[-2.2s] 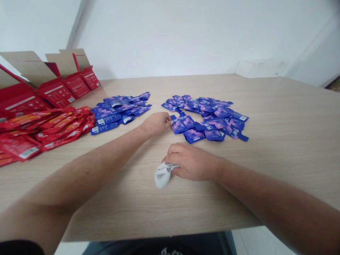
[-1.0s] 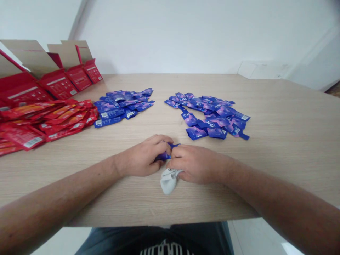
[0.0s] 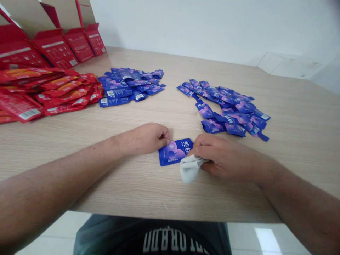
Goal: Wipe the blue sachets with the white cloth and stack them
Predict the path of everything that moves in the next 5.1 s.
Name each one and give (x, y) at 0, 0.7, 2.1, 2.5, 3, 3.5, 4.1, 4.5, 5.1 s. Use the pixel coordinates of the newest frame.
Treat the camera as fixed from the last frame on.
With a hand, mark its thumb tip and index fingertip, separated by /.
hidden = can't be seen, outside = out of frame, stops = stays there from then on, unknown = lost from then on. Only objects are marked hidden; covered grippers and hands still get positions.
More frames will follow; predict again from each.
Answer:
white cloth: (190, 168) (185, 152) (174, 174) (181, 171) (187, 147) (171, 166) (179, 149) (175, 154) (188, 155)
blue sachet: (176, 152) (179, 155) (172, 154) (178, 153) (179, 155) (170, 150) (178, 157) (176, 159) (180, 153)
right hand: (202, 162)/(192, 161) (190, 150)/(182, 147) (185, 160)/(178, 159) (189, 159)/(182, 159) (194, 151)/(185, 147) (186, 156)/(180, 153) (186, 153)/(180, 149) (186, 155)/(180, 151) (194, 154)/(186, 152)

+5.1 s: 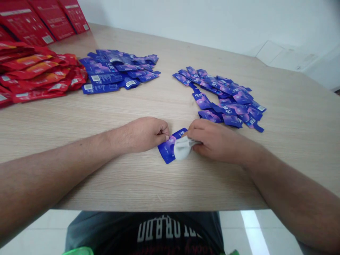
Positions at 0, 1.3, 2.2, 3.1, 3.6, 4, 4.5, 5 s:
white cloth: (183, 147) (162, 159) (175, 140) (203, 112) (204, 110) (184, 138) (186, 140) (169, 143)
blue sachet: (174, 145) (161, 144) (171, 148) (172, 119) (179, 138) (172, 140) (169, 140) (173, 153)
left hand: (165, 137)/(165, 141) (163, 137)/(165, 141) (163, 137)/(165, 140) (160, 119)/(157, 121) (168, 146)/(168, 140) (168, 151)/(163, 131) (160, 134)/(156, 140) (165, 140)/(162, 144)
right hand: (188, 146)/(181, 143) (174, 148)/(169, 147) (182, 146)/(176, 142) (204, 118)/(204, 110) (205, 117)/(205, 109) (194, 139)/(190, 137) (197, 141)/(192, 139) (183, 141)/(177, 137)

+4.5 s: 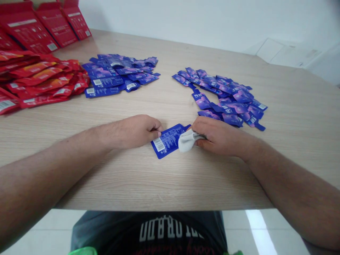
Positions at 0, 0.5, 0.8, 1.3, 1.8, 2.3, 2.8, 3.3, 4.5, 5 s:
white cloth: (187, 140) (170, 144) (185, 141) (177, 157) (180, 150) (169, 159) (177, 166) (177, 145) (168, 160) (176, 157)
blue sachet: (170, 140) (175, 153) (178, 150) (172, 150) (175, 147) (172, 149) (173, 149) (177, 153) (169, 146) (173, 146)
left hand: (161, 135)/(158, 141) (166, 141)/(164, 144) stops
right hand: (198, 141)/(193, 139) (184, 141)/(178, 138) (197, 140)/(187, 137) (188, 151)/(179, 150) (187, 151)/(177, 148) (185, 151)/(176, 148) (186, 154)/(177, 153) (186, 147)/(176, 143) (183, 152)/(176, 149) (183, 153)/(176, 150)

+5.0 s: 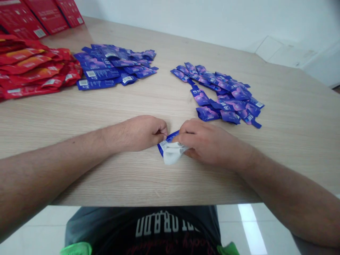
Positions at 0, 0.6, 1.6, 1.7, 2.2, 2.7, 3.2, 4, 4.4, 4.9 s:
white cloth: (173, 152) (174, 153) (172, 149) (182, 155) (182, 135) (174, 160) (185, 142) (179, 137) (173, 141) (174, 160)
blue sachet: (169, 142) (167, 147) (165, 147) (171, 146) (174, 146) (167, 147) (172, 146) (173, 147) (172, 150) (170, 145)
right hand: (179, 149)/(172, 146) (188, 143)/(180, 141) (190, 143)/(182, 141) (192, 146)/(185, 146) (192, 141)/(185, 138) (187, 149)/(182, 146) (192, 144)/(186, 141) (189, 143)/(183, 139) (187, 143)/(182, 138) (187, 150)/(182, 149)

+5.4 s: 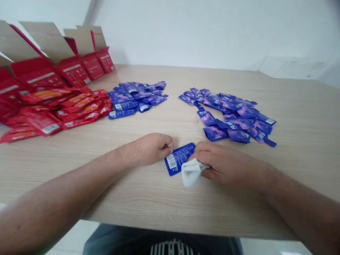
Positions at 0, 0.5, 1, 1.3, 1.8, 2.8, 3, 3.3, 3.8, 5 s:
white cloth: (191, 172) (190, 166) (190, 165) (189, 164) (188, 163) (187, 163) (186, 163) (187, 163) (186, 163) (195, 166)
blue sachet: (180, 157) (126, 77) (128, 100) hidden hidden hidden hidden hidden hidden hidden
blue sachet: (216, 133) (216, 133) (216, 133) (216, 133) (216, 133) (223, 137) (224, 139) (226, 140) (228, 141) (182, 155)
left hand: (169, 149)/(170, 153) (116, 80)/(114, 84) (124, 101)/(124, 103) (139, 101)/(138, 103) (196, 121)/(194, 122) (220, 132)/(207, 133) (220, 135)/(208, 132) (219, 132)/(207, 131) (227, 142)/(213, 132) (183, 148)/(180, 151)
right hand: (201, 173)/(194, 173) (202, 165)/(194, 165) (200, 165)/(195, 165) (199, 164)/(194, 163) (197, 165)/(193, 160) (195, 165)/(194, 162) (195, 165)/(192, 160) (195, 165)/(194, 162) (196, 165)/(192, 161) (207, 161)/(197, 158)

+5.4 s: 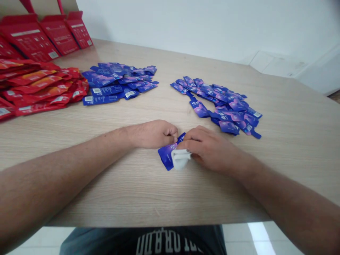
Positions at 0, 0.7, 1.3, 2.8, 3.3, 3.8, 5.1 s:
white cloth: (181, 159) (173, 171) (177, 159) (177, 160) (183, 143) (176, 159) (178, 150)
right hand: (189, 149)/(178, 148) (186, 156)/(174, 158) (189, 151)/(179, 152) (188, 152)/(181, 149) (189, 145)/(181, 142) (190, 149)/(180, 147) (184, 152)/(177, 147)

